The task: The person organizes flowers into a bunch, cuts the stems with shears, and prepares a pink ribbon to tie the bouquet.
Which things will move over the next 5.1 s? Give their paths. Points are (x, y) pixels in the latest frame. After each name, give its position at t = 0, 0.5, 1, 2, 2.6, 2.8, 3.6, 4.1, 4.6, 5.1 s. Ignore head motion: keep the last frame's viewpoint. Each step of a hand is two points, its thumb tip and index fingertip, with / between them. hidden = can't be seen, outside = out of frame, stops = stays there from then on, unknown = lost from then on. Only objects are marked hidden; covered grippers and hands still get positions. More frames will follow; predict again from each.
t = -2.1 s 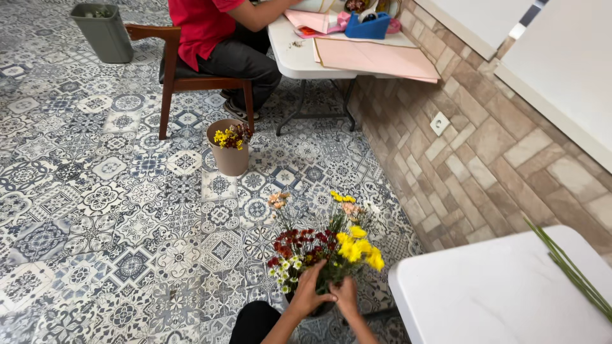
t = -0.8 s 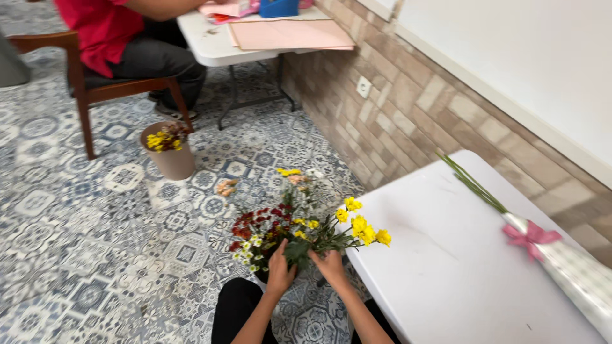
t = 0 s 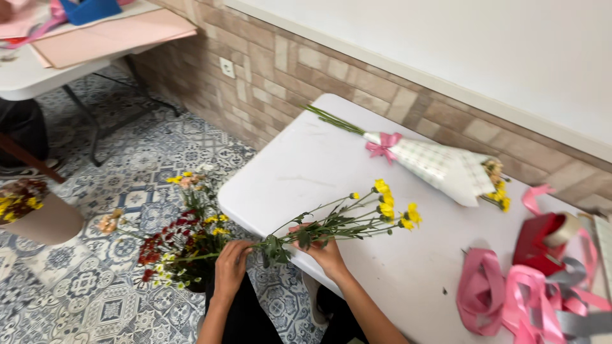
yellow chrysanthemum stem: (320, 230) (371, 245) (402, 249) (411, 239) (389, 248) (387, 250) (416, 233) (414, 214) (398, 211) (387, 230)
left hand: (251, 249)/(254, 242) (300, 234)/(302, 232) (339, 235)/(338, 235) (340, 288)/(346, 273) (319, 232)/(326, 233) (321, 226)/(328, 226) (354, 258)/(356, 257) (401, 280)/(391, 271) (443, 274)/(423, 273) (436, 272)/(431, 283)
right hand: (294, 244)/(296, 231) (358, 251)/(359, 232) (401, 254)/(398, 237) (413, 242)/(409, 238) (393, 254)/(393, 241) (390, 258)/(392, 245) (425, 229)/(423, 222) (416, 194)/(408, 190) (388, 199)/(381, 198) (384, 225)/(374, 216)

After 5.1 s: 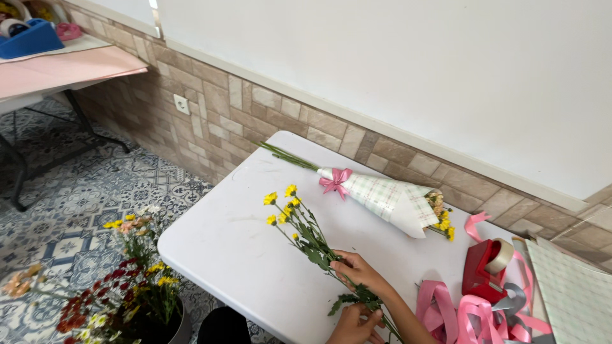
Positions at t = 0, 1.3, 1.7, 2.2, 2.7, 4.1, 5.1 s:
yellow chrysanthemum stem: (335, 268) (315, 279) (315, 281) (308, 275) (264, 266) stops
white chrysanthemum stem: (98, 331) (98, 331) (98, 331) (98, 331) (98, 331) (132, 319) (148, 299)
left hand: (384, 309)/(380, 321) (291, 286)/(282, 283) (283, 294)/(276, 283) (276, 293)/(268, 283) (170, 309)/(171, 306) (118, 336)/(115, 330) (129, 325)/(118, 311)
right hand: (331, 264)/(321, 253) (324, 297)/(317, 273) (319, 296)/(318, 275) (305, 289)/(307, 268) (164, 313)/(159, 307) (145, 312)/(134, 306) (157, 292)/(158, 294)

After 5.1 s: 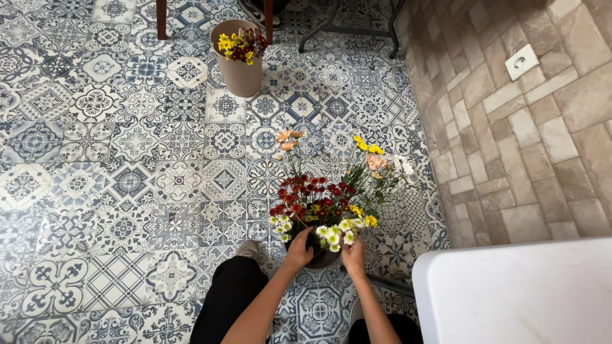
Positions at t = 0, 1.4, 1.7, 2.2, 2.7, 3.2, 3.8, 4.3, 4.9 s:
white chrysanthemum stem: (337, 239) (361, 274) outside outside outside outside outside outside outside
left hand: (311, 246)/(313, 224) (357, 277)/(334, 281) outside outside outside outside outside outside outside
right hand: (347, 242)/(346, 244) (372, 264)/(367, 265) outside/(418, 341) outside outside outside outside outside outside

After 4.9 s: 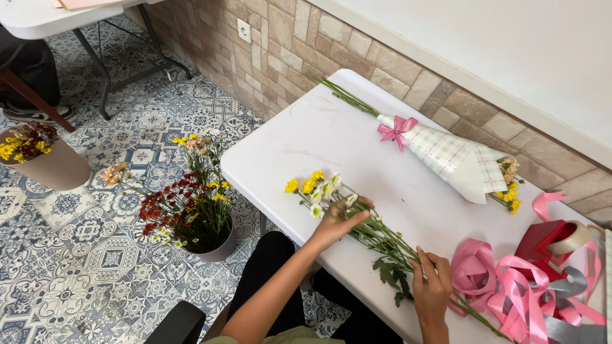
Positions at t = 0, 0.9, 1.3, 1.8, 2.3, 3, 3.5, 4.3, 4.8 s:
white chrysanthemum stem: (384, 234) (374, 225) (373, 226) (375, 235) (385, 231) stops
bundle of pink and grey ribbons: (514, 287) (514, 287) (514, 287) (514, 287) (514, 287) (514, 287) (522, 298) (570, 305) (604, 327)
left hand: (369, 215)/(373, 206) (360, 242)/(367, 233) (362, 237)/(380, 226) (348, 234)/(384, 232) (413, 269)/(427, 254) (427, 268)/(421, 268) (427, 268)/(422, 268) (426, 267)/(419, 267) (421, 264)/(422, 267)
right hand: (414, 259)/(419, 247) (395, 250)/(396, 237) (395, 249)/(395, 236) (408, 267)/(412, 256) (443, 287)/(441, 282) outside (487, 306)/(502, 273) (597, 306)/(607, 298) outside

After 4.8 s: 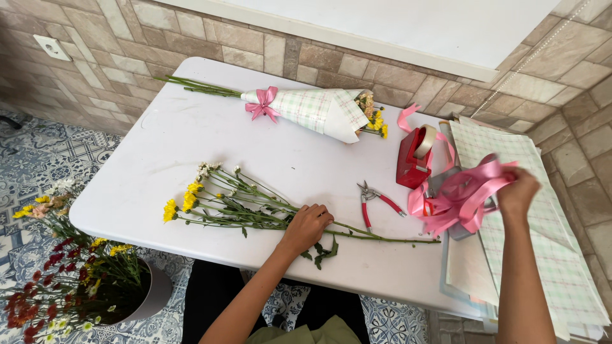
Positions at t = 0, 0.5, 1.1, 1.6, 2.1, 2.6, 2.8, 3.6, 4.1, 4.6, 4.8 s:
red-handled shears: (373, 200) (370, 200) (418, 193) (421, 255) (406, 250) (398, 252) (396, 250) (397, 249) (406, 216) (378, 189) (372, 186)
left hand: (327, 218)/(329, 220) (331, 220)/(328, 222) (332, 219)/(330, 221) (328, 206)/(333, 210) (329, 204)/(333, 207) (330, 202)/(334, 205) (330, 202)/(334, 205) (329, 203)/(332, 207) (333, 207)/(332, 209) stops
right hand: (509, 179)/(498, 166) (363, 212)/(380, 189) (422, 190)/(419, 186) (439, 249)/(408, 238) (425, 248)/(390, 234) (388, 252)/(386, 243) (386, 249)/(386, 241) (387, 246)/(388, 249) (395, 222)/(414, 206) (371, 203)/(381, 176) (365, 199)/(376, 175)

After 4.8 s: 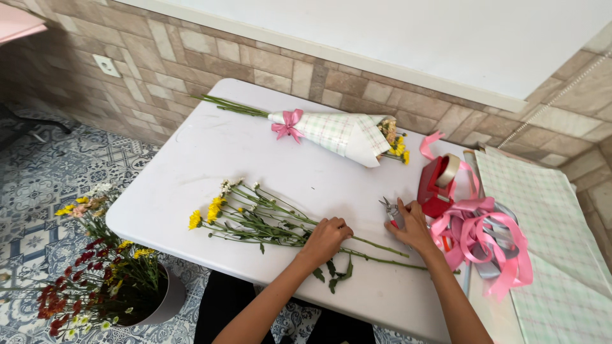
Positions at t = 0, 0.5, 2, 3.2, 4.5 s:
yellow chrysanthemum stem: (295, 239) (295, 239) (290, 207) (301, 199) (296, 211)
white chrysanthemum stem: (308, 220) (305, 211) (298, 199) (305, 195) (303, 202)
left hand: (350, 233)/(347, 235) (351, 229)/(351, 231) (309, 209)/(329, 208) (334, 209)/(335, 204) (313, 217)/(317, 207)
right hand: (385, 225)/(398, 201) (382, 221)/(395, 200) (384, 236)/(384, 234) (377, 221)/(378, 222) (341, 227)/(343, 218)

